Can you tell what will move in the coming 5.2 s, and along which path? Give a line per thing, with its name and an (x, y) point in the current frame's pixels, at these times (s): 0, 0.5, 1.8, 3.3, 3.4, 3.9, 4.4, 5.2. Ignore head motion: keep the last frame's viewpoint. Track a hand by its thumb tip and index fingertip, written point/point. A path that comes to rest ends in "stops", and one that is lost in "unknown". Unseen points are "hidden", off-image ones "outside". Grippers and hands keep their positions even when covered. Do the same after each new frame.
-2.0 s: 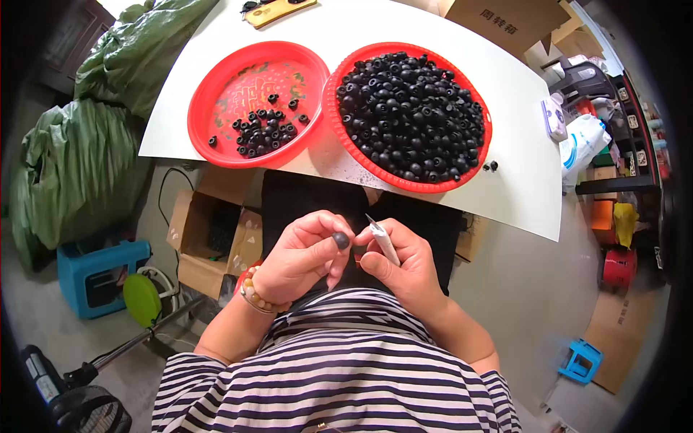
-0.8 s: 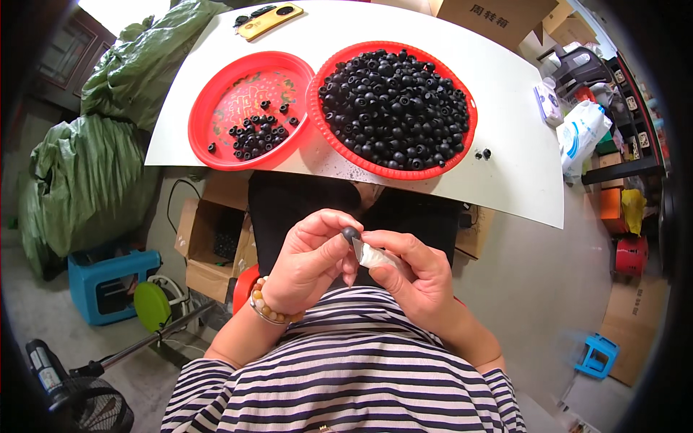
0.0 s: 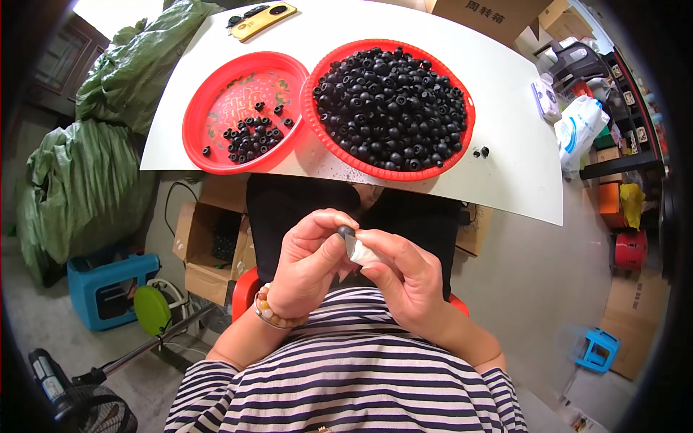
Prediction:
small knife with white wrapped handle: (363, 253) (359, 250) (373, 215) (369, 248) (368, 248) (380, 245) (385, 241) (375, 244)
small black plastic cap: hidden hidden hidden hidden hidden (360, 165) (352, 214) (358, 222)
left hand: (337, 237)/(350, 223) (335, 233)/(345, 220) (340, 228)/(365, 238) (371, 157)/(354, 152) (368, 156)/(354, 152) (363, 167)/(363, 156) (337, 209)/(349, 204) (343, 224)/(350, 213)
right hand: (363, 268)/(363, 236) (358, 266)/(360, 234) (359, 227)/(354, 219) (357, 257)/(352, 250) (356, 259)/(351, 250) (366, 259)/(363, 244) (381, 257)/(381, 219) (375, 256)/(372, 224)

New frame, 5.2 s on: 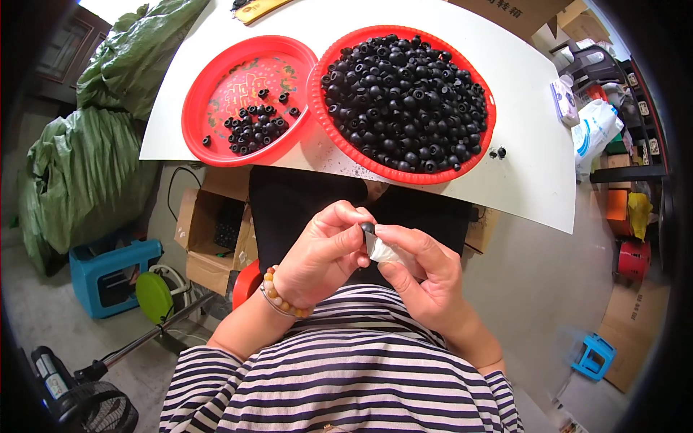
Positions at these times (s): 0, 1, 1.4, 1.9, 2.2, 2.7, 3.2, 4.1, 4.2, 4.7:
small knife with white wrapped handle: (384, 252) (389, 251) (409, 227) (397, 222) (387, 245) (384, 249) (381, 251) (400, 224) (396, 224) (395, 214)
small black plastic cap: (367, 228) (368, 222) (376, 233) (366, 225) (366, 223) (365, 227) (359, 225) (366, 233) (369, 235) (334, 205)
left hand: (351, 230)/(359, 218) (350, 213)/(366, 209) (356, 222)/(377, 224) (349, 209)/(373, 216) (346, 209)/(372, 216) (344, 213)/(368, 218) (333, 203)/(367, 219) (348, 216)/(369, 225) (350, 217)/(370, 226) (316, 192)/(330, 194)
right hand: (383, 264)/(382, 231) (385, 268)/(384, 231) (383, 244)/(391, 229) (397, 240)/(388, 217) (385, 258)/(383, 226) (383, 261)/(380, 232) (381, 263)/(375, 232) (384, 244)/(386, 213) (377, 243)/(381, 212) (383, 226)/(378, 217)

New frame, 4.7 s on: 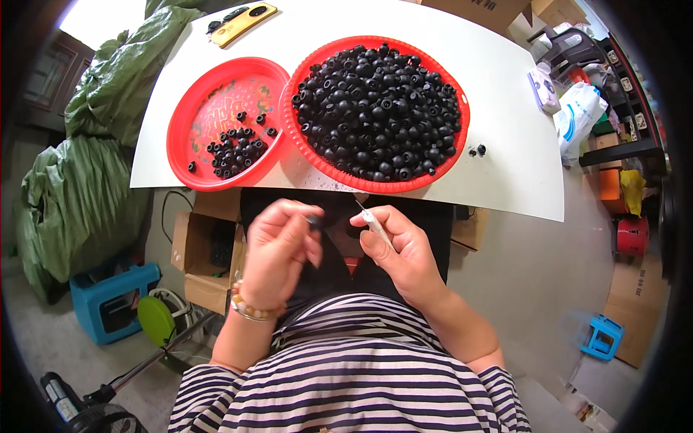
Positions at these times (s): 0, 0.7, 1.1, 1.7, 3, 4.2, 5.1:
small knife with white wrapped handle: (374, 224) (359, 257) (360, 257) (379, 238) (373, 257) (367, 254) (368, 247)
small black plastic cap: hidden hidden hidden (342, 195) (350, 233) (345, 232) (342, 233)
left hand: (295, 210)/(310, 211) (303, 144)/(302, 129) (314, 132)/(315, 123) (328, 194)/(342, 185) (338, 232)/(357, 224) (333, 234)/(354, 224) (330, 236)/(346, 219)
right hand: (362, 237)/(358, 228) (347, 273)/(346, 261) (348, 272)/(346, 261) (361, 252)/(363, 234) (369, 270)/(366, 240) (364, 271)/(359, 242) (364, 261)/(361, 234)

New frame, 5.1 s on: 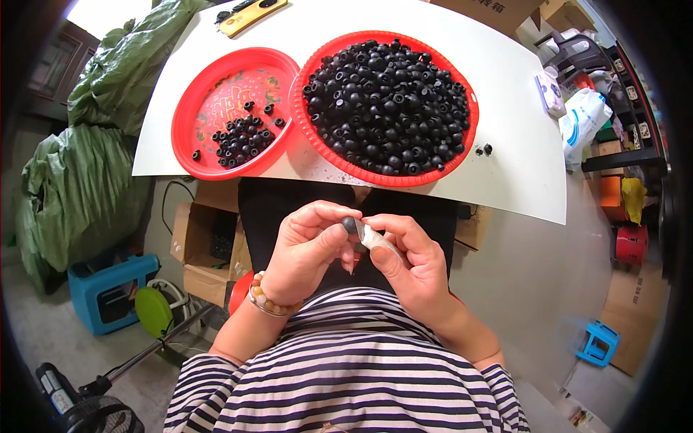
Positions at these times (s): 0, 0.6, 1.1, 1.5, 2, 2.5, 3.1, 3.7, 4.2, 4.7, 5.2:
small knife with white wrapped handle: (376, 240) (373, 246) (376, 240) (383, 220) (388, 210) (383, 227) (376, 236) (371, 238) (381, 237) (373, 246) (372, 247)
small black plastic cap: hidden hidden hidden hidden hidden hidden hidden hidden (343, 210) (353, 220) (350, 222)
left hand: (338, 227)/(354, 211) (341, 231)/(351, 211) (339, 226)/(355, 214) (343, 230)/(363, 221) (328, 213)/(341, 200) (235, 140)/(225, 122) (340, 115)/(343, 102) (339, 117)/(340, 109) (331, 213)/(335, 196) (337, 225)/(348, 206) (336, 227)/(344, 209)
right hand: (372, 253)/(368, 227) (369, 258)/(365, 228) (376, 253)/(367, 227) (367, 235)/(368, 203) (371, 224)/(373, 194) (368, 237)/(365, 218) (361, 247)/(360, 232) (356, 249)/(355, 235) (375, 255)/(373, 221) (368, 259)/(365, 225) (367, 259)/(365, 227)

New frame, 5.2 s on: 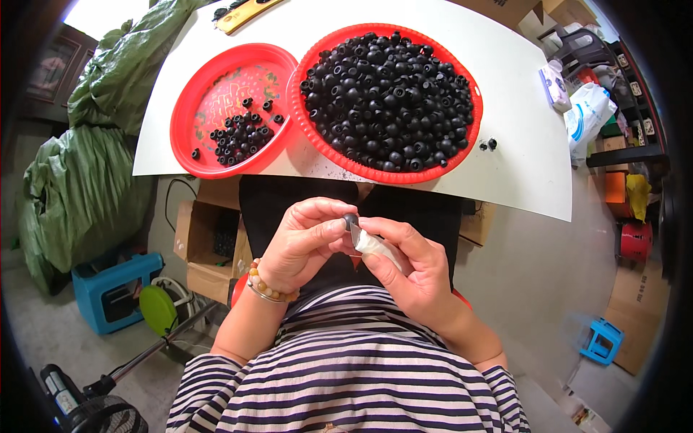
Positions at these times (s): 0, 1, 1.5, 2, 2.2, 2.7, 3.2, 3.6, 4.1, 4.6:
small knife with white wrapped handle: (372, 246) (364, 241) (380, 215) (384, 211) (382, 223) (375, 245) (376, 246) (378, 246) (377, 251) (379, 229)
small black plastic cap: (350, 221) (344, 222) (341, 220) (358, 234) (352, 227) stops
left hand: (336, 226)/(344, 208) (333, 230)/(337, 214) (330, 218)/(340, 216) (342, 229)/(358, 229) (339, 220)/(356, 222) (333, 215)/(345, 223) (334, 219)/(344, 222) (335, 222)/(347, 224) stops
right hand: (368, 258)/(365, 226) (362, 255)/(359, 226) (388, 229)/(372, 203) (369, 226)/(360, 215) (380, 234)/(367, 212) (371, 256)/(363, 223) (373, 257)/(365, 226) (374, 259)/(365, 228) (374, 263)/(365, 229) (388, 237)/(371, 219)

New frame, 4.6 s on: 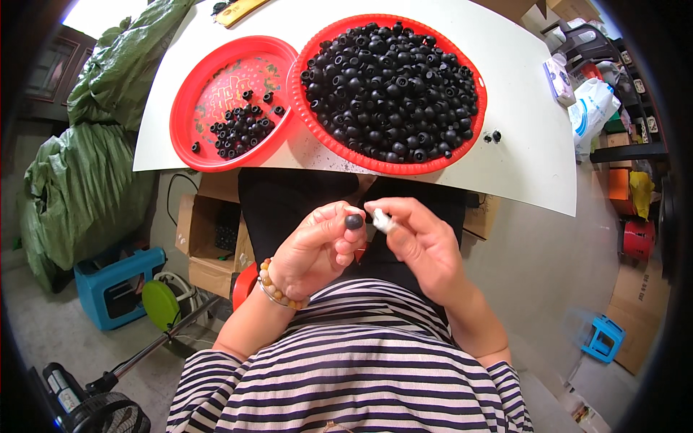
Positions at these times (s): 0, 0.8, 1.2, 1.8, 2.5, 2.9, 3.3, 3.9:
small knife with white wrapped handle: (382, 221) (387, 196) (378, 210) (375, 233) (383, 212) (359, 232) stops
small black plastic cap: (354, 221) (358, 223) (352, 214) (352, 216) (321, 200) hidden hidden hidden
left hand: (340, 212)/(353, 215) (345, 215)/(359, 219) (339, 209)/(352, 208) (334, 206)/(352, 203) (303, 197)/(316, 189) (218, 142)/(215, 133) (329, 129)/(317, 113) (348, 128)/(343, 118)
right hand: (391, 230)/(374, 211) (368, 210)/(364, 194) (383, 223)/(370, 197) (375, 244)/(368, 214) (393, 221)/(378, 208) (369, 238)/(356, 230) (365, 245)/(356, 236) (367, 245)/(357, 233)

